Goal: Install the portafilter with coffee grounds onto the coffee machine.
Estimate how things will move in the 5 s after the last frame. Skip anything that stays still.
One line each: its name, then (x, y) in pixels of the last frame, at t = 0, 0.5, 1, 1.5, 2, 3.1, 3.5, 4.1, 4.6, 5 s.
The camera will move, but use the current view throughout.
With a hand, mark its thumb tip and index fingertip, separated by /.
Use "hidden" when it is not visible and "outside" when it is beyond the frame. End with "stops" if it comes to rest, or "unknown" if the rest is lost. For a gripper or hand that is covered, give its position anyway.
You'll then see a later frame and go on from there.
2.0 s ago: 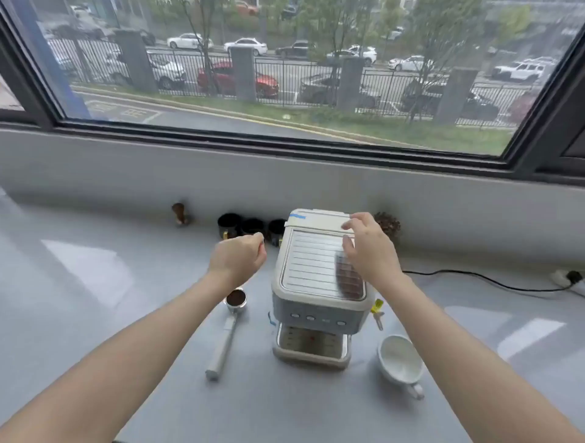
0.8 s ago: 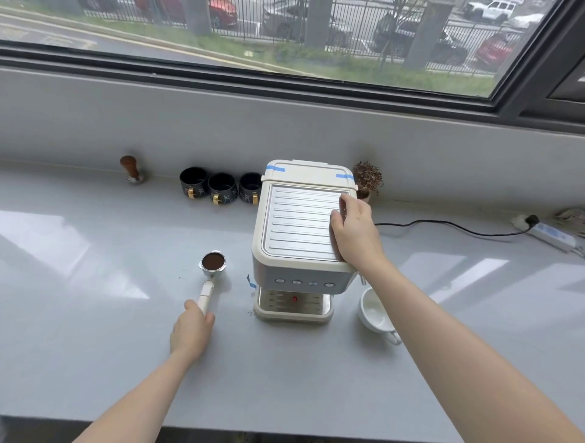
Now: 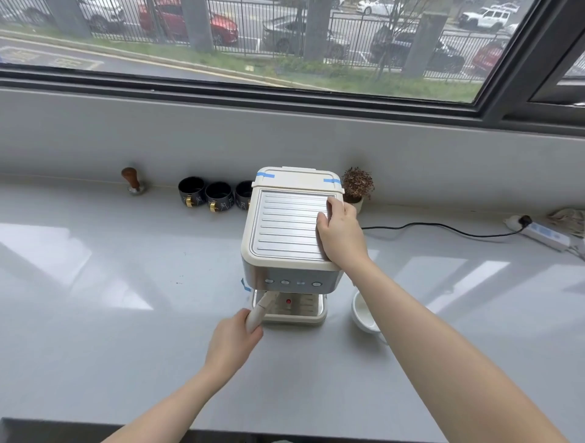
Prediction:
portafilter with cream handle: (261, 307) (265, 301) (257, 298) (256, 300) (255, 301) (270, 304) (268, 305) (286, 305) stops
left hand: (254, 325)/(250, 332) (261, 311)/(258, 320) (254, 308)/(258, 306) (253, 313)/(258, 309) (251, 311)/(255, 309) (268, 320)/(267, 322) (273, 323)/(267, 326) (291, 324)/(288, 334) (294, 322)/(292, 336) (298, 319)/(296, 333)

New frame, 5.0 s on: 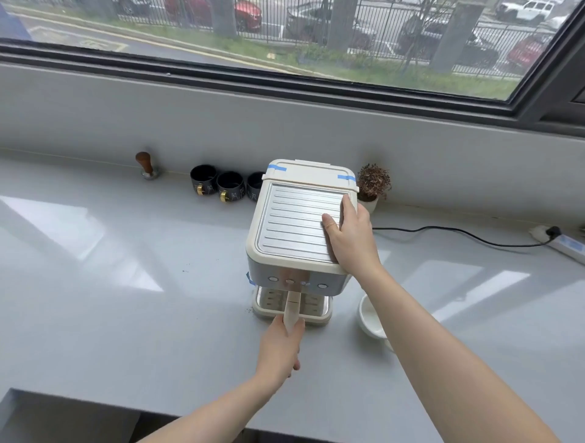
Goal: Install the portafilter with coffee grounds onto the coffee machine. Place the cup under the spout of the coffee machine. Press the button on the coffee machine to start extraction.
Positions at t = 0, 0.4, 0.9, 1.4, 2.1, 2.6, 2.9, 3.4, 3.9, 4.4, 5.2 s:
white cup: (370, 319) (370, 319) (382, 318) (354, 321) (293, 302) stops
left hand: (300, 319)/(298, 333) (226, 240)/(236, 237) (257, 234)/(272, 216) (256, 234)/(272, 217) (257, 234)/(273, 218) (256, 234)/(274, 220) (255, 234)/(274, 220) (256, 233)/(274, 221) (259, 239)/(275, 229) stops
right hand: (326, 213)/(341, 194) (353, 238)/(349, 219) (387, 334)/(393, 350) (365, 337)/(364, 350) (314, 301)/(313, 309) (339, 295)/(340, 294) (358, 269)/(365, 246) (302, 283)/(339, 253) stops

